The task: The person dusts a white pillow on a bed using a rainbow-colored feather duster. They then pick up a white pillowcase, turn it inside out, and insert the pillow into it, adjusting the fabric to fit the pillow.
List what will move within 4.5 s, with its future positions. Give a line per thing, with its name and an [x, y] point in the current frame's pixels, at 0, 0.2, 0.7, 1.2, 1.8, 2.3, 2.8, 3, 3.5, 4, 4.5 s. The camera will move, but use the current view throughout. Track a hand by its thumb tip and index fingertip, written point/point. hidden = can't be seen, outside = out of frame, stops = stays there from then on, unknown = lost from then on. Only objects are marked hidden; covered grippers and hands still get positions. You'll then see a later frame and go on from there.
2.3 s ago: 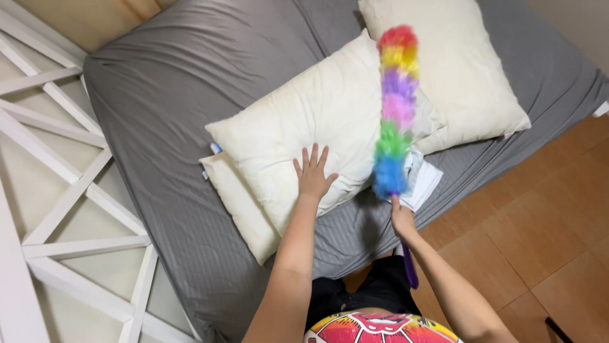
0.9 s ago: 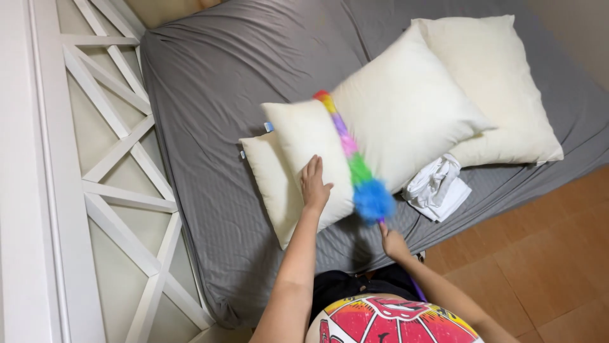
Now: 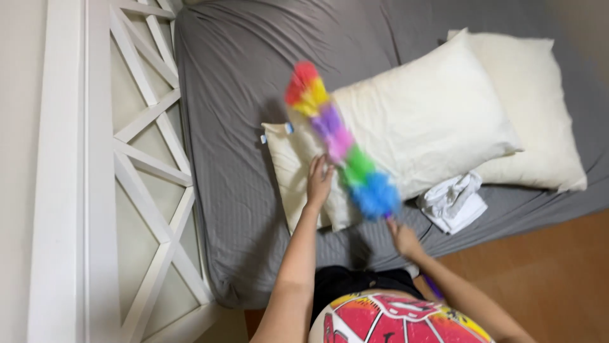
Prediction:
rainbow feather duster: [358, 168] [393, 82] [481, 102] outside [497, 68] [415, 164] [465, 125] [510, 115] [605, 123] [390, 136] [553, 116]
cream-white pillow: [404, 124] [404, 124] [404, 124] [404, 124] [404, 124] [391, 126] [406, 102] [421, 65] [415, 116] [338, 140] [352, 138]
left hand: [332, 166]/[325, 154] [351, 173]/[332, 154] [349, 180]/[329, 156] [338, 182]/[315, 162] [331, 189]/[310, 167] [333, 182]/[301, 165] [344, 113]/[337, 107] [379, 33]/[366, 19] [347, 196]/[379, 187] [323, 187]/[292, 184] [366, 212]/[357, 180]
right hand: [386, 217]/[390, 229] [428, 163]/[428, 170] [428, 180]/[433, 177] outside/[603, 115] [472, 157]/[447, 178] [400, 213]/[397, 229] [440, 195]/[428, 214] [466, 194]/[449, 212] [518, 190]/[499, 205] [413, 194]/[416, 219] outside/[602, 124]

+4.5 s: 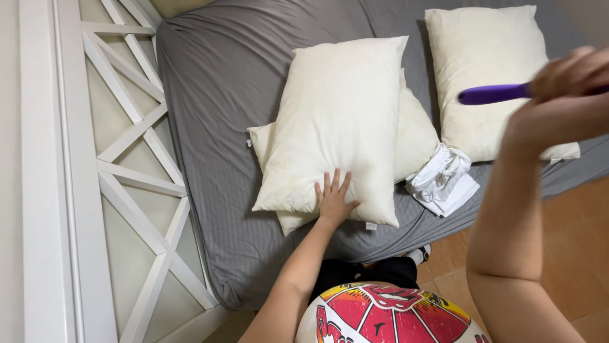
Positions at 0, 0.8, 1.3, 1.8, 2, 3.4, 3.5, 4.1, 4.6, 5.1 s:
rainbow feather duster: [525, 91] [590, 110] [365, 142] [597, 99] [357, 150] [527, 131] [557, 128] [527, 52] [313, 167] [556, 143]
left hand: [361, 202]/[349, 172] [348, 213]/[352, 186] [328, 180]/[301, 155] [326, 185]/[293, 160] [326, 186]/[295, 160] [322, 191]/[291, 166] [323, 191]/[291, 166] [276, 182]/[260, 189] [275, 147]/[266, 148] [337, 172]/[316, 149]
right hand: outside/[573, 95] [487, 102]/[466, 111] [387, 195]/[390, 202] [584, 91]/[541, 83] [376, 194]/[380, 201] unknown

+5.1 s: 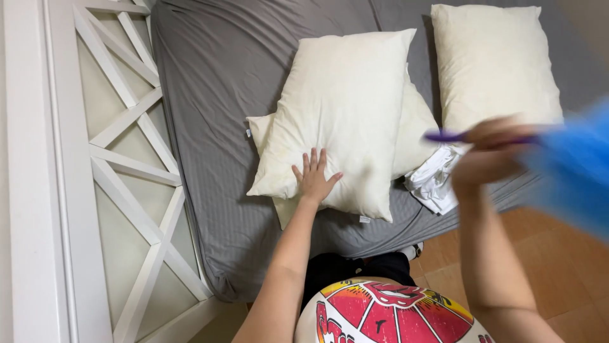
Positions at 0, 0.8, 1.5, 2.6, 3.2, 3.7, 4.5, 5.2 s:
rainbow feather duster: [580, 162] [593, 148] [604, 187] [358, 160] [497, 76] [521, 5] outside [429, 46]
left hand: [343, 174]/[322, 149] [341, 187]/[322, 157] [362, 175]/[352, 145] [329, 165]/[312, 147] [323, 162]/[302, 147] [313, 164]/[293, 152] [321, 166]/[300, 152] [354, 172]/[346, 149]
right hand: [511, 159]/[493, 144] [477, 136]/[467, 138] [544, 153]/[519, 142] [379, 204]/[381, 215] [412, 166]/[401, 165] [491, 115]/[460, 126] [489, 106]/[462, 133] [440, 141]/[431, 162]

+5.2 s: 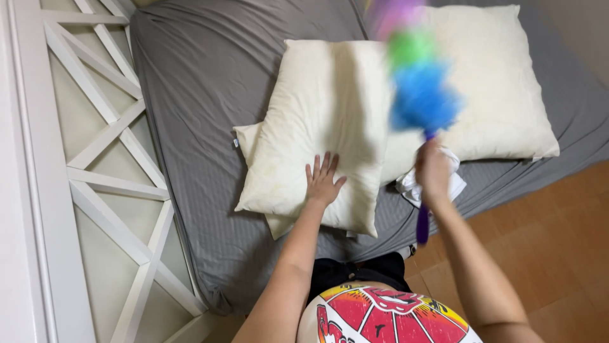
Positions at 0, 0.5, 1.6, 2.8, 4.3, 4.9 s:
rainbow feather duster: [414, 55] [345, 151] [357, 55] [384, 121] [441, 105] [441, 105]
white pillowcase: [416, 183] [416, 183] [416, 183] [416, 183] [466, 172] [579, 177]
folded white pillowcase: hidden hidden hidden hidden [366, 184] [389, 211]
left hand: [345, 181]/[336, 158] [317, 176]/[297, 160] [297, 163]/[279, 152] [370, 185]/[357, 165] [334, 153]/[340, 156] [402, 162]/[394, 149]
right hand: [429, 151]/[421, 171] [377, 196]/[379, 205] [410, 146]/[405, 162] [406, 183]/[402, 198] [422, 135]/[428, 133] [507, 120]/[512, 119]

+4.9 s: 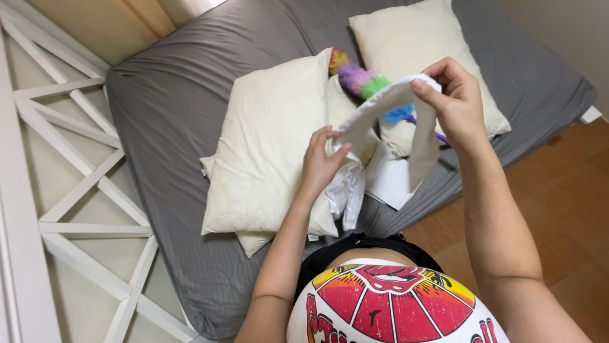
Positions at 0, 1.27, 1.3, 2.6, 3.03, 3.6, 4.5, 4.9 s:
white pillowcase: [381, 114] [350, 142] [343, 139] [379, 157] [385, 152] [327, 183] [341, 191] [342, 196]
folded white pillowcase: [347, 195] [339, 187] [339, 187] [288, 152] stops
left hand: [348, 147]/[339, 136] [307, 91]/[320, 102] [301, 87]/[315, 99] [323, 169]/[326, 170] [327, 163]/[328, 152] [318, 170]/[314, 151] [320, 160]/[289, 142] [313, 174]/[298, 168]
right hand: [413, 86]/[419, 84] [367, 157]/[386, 128] [359, 166]/[378, 134] [415, 109]/[404, 102] [427, 116]/[431, 102] [340, 165]/[339, 162] [365, 142]/[361, 138] [352, 154]/[349, 152]

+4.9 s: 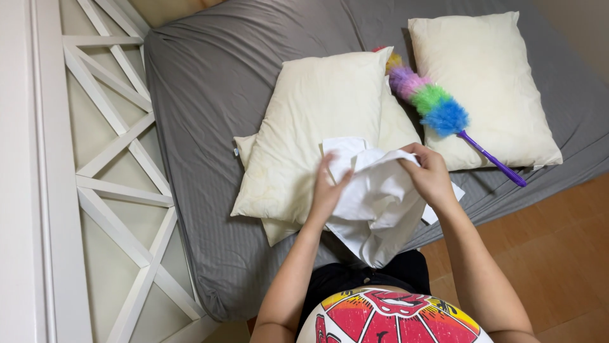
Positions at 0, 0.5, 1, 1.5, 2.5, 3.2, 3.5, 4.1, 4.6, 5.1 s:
cream-white pillow: [314, 133] [322, 126] [254, 103] [316, 95] [323, 125] stops
white pillowcase: [379, 202] [369, 197] [459, 135] [417, 155] [474, 177] outside outside outside outside outside
left hand: [349, 173]/[332, 164] [314, 187]/[322, 193] [262, 91]/[262, 78] [310, 8]/[308, 34] [455, 194]/[464, 161] outside outside outside outside outside
right hand: [399, 161]/[395, 159] [399, 149]/[396, 146] outside/[608, 90] [501, 104]/[502, 95] [511, 166]/[505, 152] outside outside outside outside/[574, 339] outside/[446, 329]

